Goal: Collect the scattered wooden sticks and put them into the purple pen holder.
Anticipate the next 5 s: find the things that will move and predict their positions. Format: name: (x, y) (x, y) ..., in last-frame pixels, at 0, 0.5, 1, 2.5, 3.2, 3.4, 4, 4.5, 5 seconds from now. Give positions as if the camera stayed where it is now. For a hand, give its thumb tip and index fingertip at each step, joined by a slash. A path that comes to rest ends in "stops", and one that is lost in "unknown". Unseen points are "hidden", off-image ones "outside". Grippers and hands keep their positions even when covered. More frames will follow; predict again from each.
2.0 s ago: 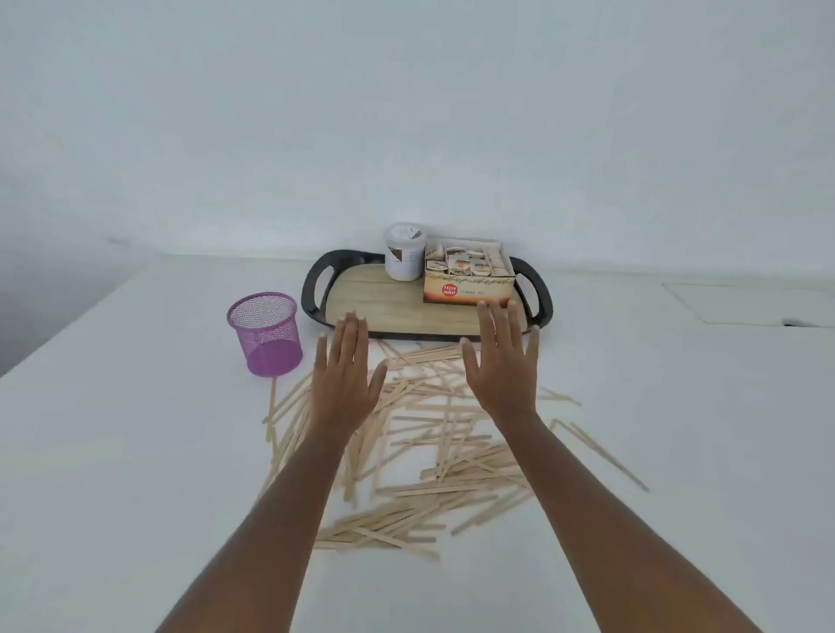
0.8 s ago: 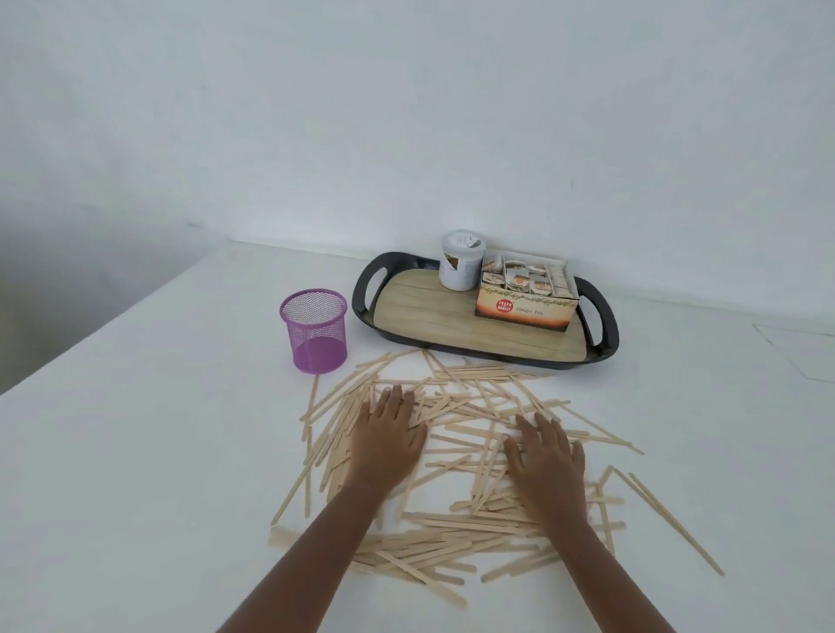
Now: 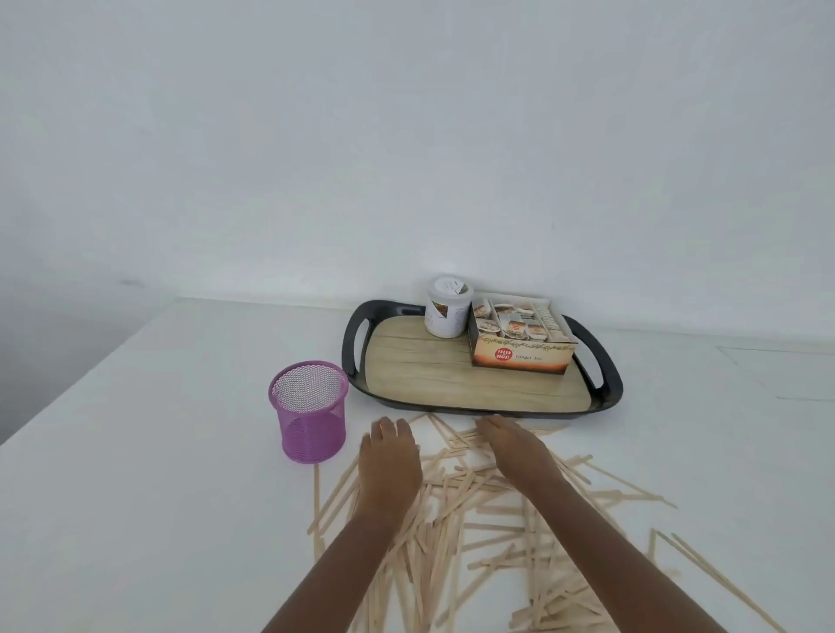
bunch of wooden sticks: (355, 475) (413, 453) (414, 449) (306, 414) (306, 414) (306, 414) (306, 414) (306, 414) hidden
bunch of wooden sticks: (480, 440) (482, 453) (504, 461) (320, 407) (320, 407) (320, 407) (320, 407) (320, 407) hidden
bunch of wooden sticks: hidden hidden hidden hidden (383, 496) (389, 493) (376, 472) (376, 444) (364, 403)
bunch of wooden sticks: hidden hidden hidden hidden (476, 491) (479, 497) (495, 482) (519, 460) (529, 406)
left hand: (411, 435)/(398, 414) (386, 453)/(395, 446) (397, 438)/(403, 438) (382, 450)/(376, 433) (382, 502)/(373, 494) (381, 497)/(376, 485) (377, 479)/(389, 483) (379, 434)/(394, 433) (366, 383)/(378, 375)
right hand: (498, 439)/(473, 411) (501, 447)/(480, 441) (498, 450)/(490, 449) (436, 409)/(427, 399) (483, 498)/(473, 465) (496, 491)/(475, 469) (500, 479)/(473, 463) (533, 453)/(503, 410) (533, 419)/(523, 401)

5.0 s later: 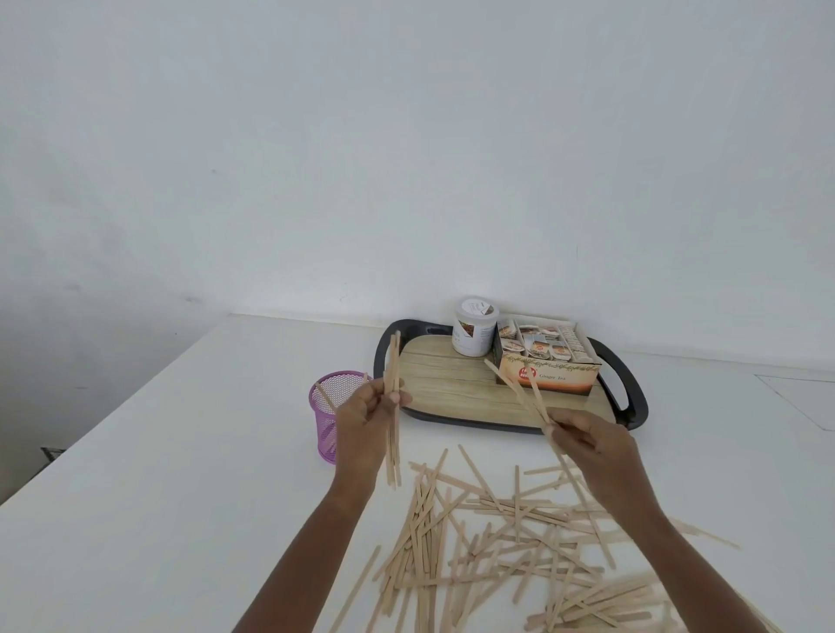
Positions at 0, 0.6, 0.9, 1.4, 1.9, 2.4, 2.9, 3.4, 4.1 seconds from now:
bunch of wooden sticks: (393, 407) (342, 331) (332, 340) (349, 403) hidden hidden hidden hidden hidden
bunch of wooden sticks: (545, 418) (374, 314) (348, 330) (357, 401) hidden hidden hidden hidden hidden
bunch of wooden sticks: hidden hidden hidden hidden (418, 527) (424, 525) (435, 506) (432, 504) (415, 456)
left hand: (395, 389)/(406, 382) (342, 326)/(353, 316) (328, 346)/(341, 336) (333, 371)/(336, 339) (384, 454)/(389, 445) (452, 531)/(408, 506) (432, 505)/(424, 491) (425, 502)/(426, 507) (411, 459)/(426, 457)
right hand: (549, 429)/(540, 413) (374, 331)/(366, 318) (349, 341)/(342, 330) (365, 387)/(363, 356) (465, 448)/(448, 429) (458, 542)/(476, 484) (486, 523)/(469, 496) (498, 504)/(470, 475) (496, 496)/(476, 480)

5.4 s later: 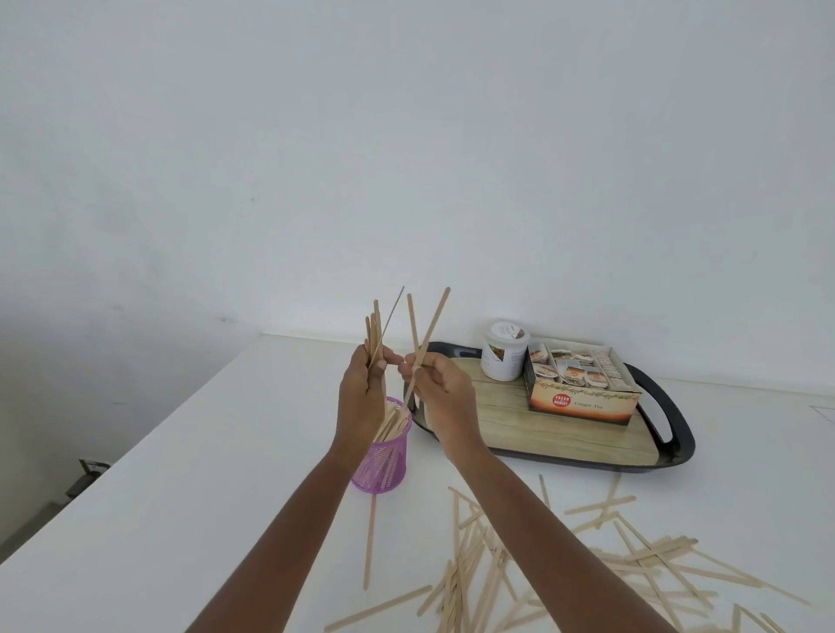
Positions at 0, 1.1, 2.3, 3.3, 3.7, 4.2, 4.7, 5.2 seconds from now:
bunch of wooden sticks: hidden hidden (468, 558) (471, 546) (473, 539) (456, 511) (427, 443) (363, 364)
bunch of wooden sticks: hidden hidden (511, 537) (537, 547) (536, 539) (534, 502) (543, 449) (446, 364)
left hand: (375, 360)/(396, 357) (383, 410)/(381, 397) (495, 583)/(455, 530) (441, 554)/(454, 536) (445, 547)/(454, 522) (440, 506)/(455, 525) (414, 453)/(431, 457) (361, 368)/(379, 363)
right hand: (416, 368)/(402, 360) (389, 409)/(384, 377) (500, 553)/(505, 510) (541, 538)/(534, 532) (554, 530)/(535, 528) (535, 493)/(524, 491) (541, 450)/(533, 438) (445, 366)/(439, 354)

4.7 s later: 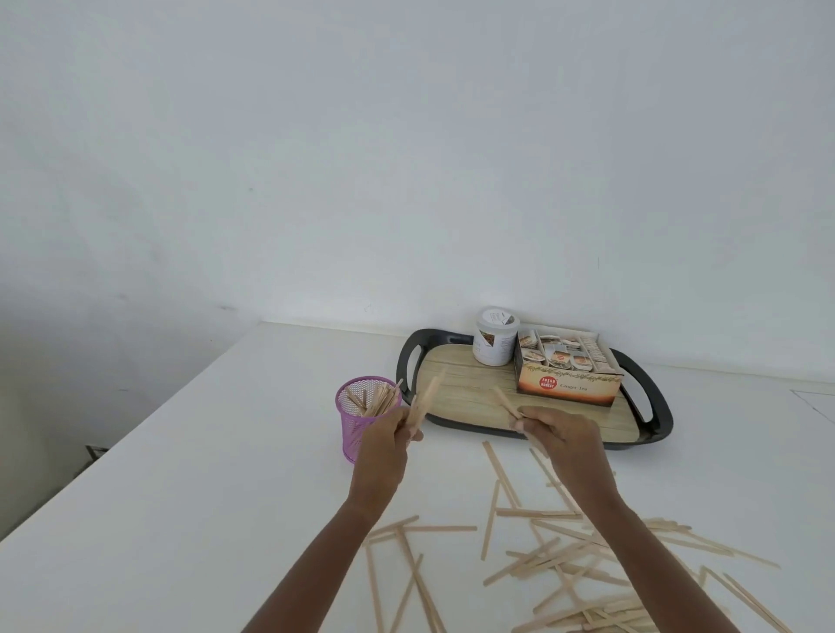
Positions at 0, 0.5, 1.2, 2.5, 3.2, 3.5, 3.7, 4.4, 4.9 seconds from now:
bunch of wooden sticks: (414, 416) (353, 342) (363, 376) hidden hidden hidden hidden hidden hidden
bunch of wooden sticks: (522, 422) (431, 342) (372, 383) hidden hidden hidden hidden hidden hidden
bunch of wooden sticks: hidden hidden hidden hidden (563, 525) (560, 526) (556, 523) (534, 530) (536, 527)
bunch of wooden sticks: hidden hidden hidden (579, 522) (605, 533) (603, 535) (604, 534) (588, 545) (581, 542)
left hand: (402, 426)/(417, 430) (352, 346)/(369, 341) (368, 367)/(370, 355) (487, 472)/(478, 443) (588, 568)/(568, 493) (556, 531)/(564, 494) (565, 538)/(566, 481) (544, 560)/(524, 508) (533, 528)/(524, 507)
right hand: (520, 423)/(513, 411) (430, 344)/(425, 333) (371, 374)/(362, 376) (586, 478)/(563, 468) (593, 543)/(596, 503) (602, 546)/(591, 508) (597, 539)/(591, 501) (578, 557)/(576, 512) (592, 536)/(577, 517)

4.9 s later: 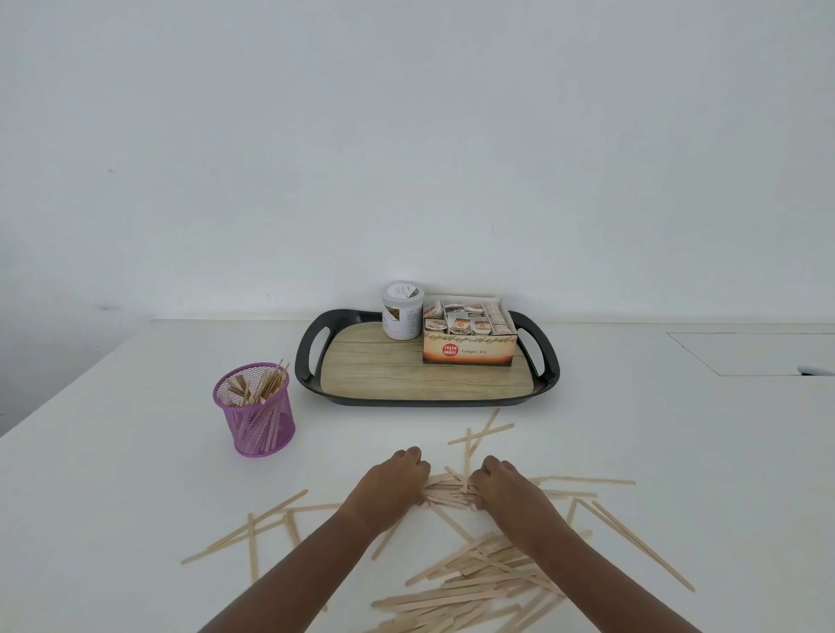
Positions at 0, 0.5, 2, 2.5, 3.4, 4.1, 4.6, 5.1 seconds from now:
bunch of wooden sticks: (428, 488) (429, 488) (341, 398) (304, 384) (217, 318) (253, 390) hidden hidden
bunch of wooden sticks: (470, 495) (474, 494) (447, 405) (370, 393) (254, 314) (264, 386) hidden hidden
left hand: (424, 489)/(419, 471) (386, 485)/(416, 482) (332, 406)/(346, 404) (302, 390)/(318, 381) (218, 325)/(237, 317) (233, 353)/(240, 330) (231, 360)/(241, 332) (394, 470)/(395, 435)
right hand: (478, 487)/(468, 472) (519, 564)/(506, 532) (455, 408)/(435, 412) (374, 388)/(352, 386) (261, 323)/(245, 315) (255, 345)/(262, 318) (315, 361)/(301, 354) (429, 424)/(412, 424)

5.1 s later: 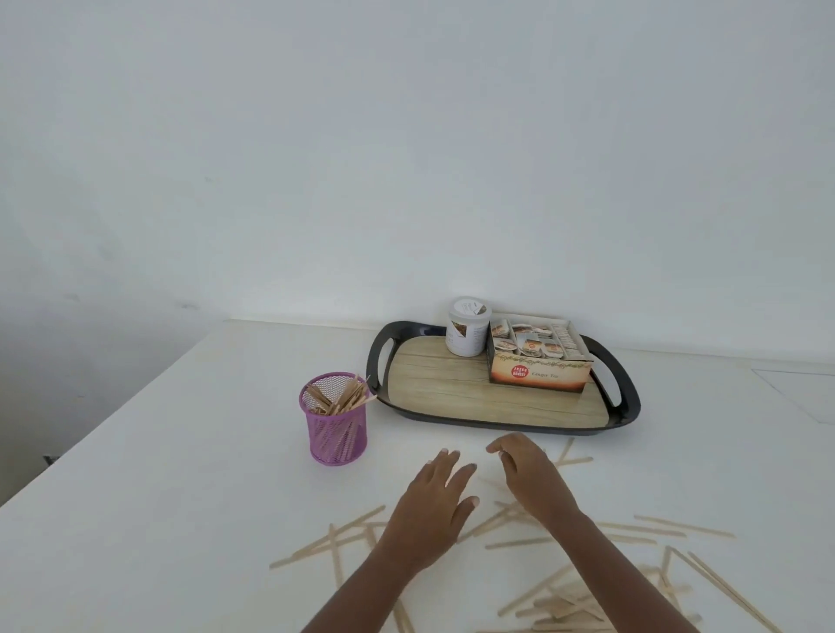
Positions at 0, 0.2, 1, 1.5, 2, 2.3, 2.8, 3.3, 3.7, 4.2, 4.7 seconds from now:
bunch of wooden sticks: (489, 523) (489, 523) (542, 517) (533, 515) (524, 513) (520, 507) (503, 451) (416, 360) (323, 312) (321, 340) (326, 380)
bunch of wooden sticks: hidden (560, 504) (612, 512) (595, 511) (586, 501) (583, 498) (581, 458) (473, 383) (388, 310) (345, 332) (347, 376)
left hand: (476, 495)/(475, 459) (517, 516)/(502, 464) (523, 503)/(520, 487) (488, 492)/(497, 494) (480, 493)/(496, 493) (482, 494)/(497, 487) (487, 445)/(487, 453) (409, 369)/(417, 362) (325, 324)/(329, 318) (318, 354)/(330, 347) (330, 356)/(312, 326)
right hand: (507, 449)/(488, 447) (530, 462)/(518, 446) (603, 510)/(598, 480) (604, 503)/(591, 499) (610, 501)/(582, 494) (607, 503)/(577, 487) (583, 469)/(596, 482) (471, 391)/(461, 392) (388, 322)/(377, 313) (344, 339)/(336, 335) (356, 366)/(362, 331)

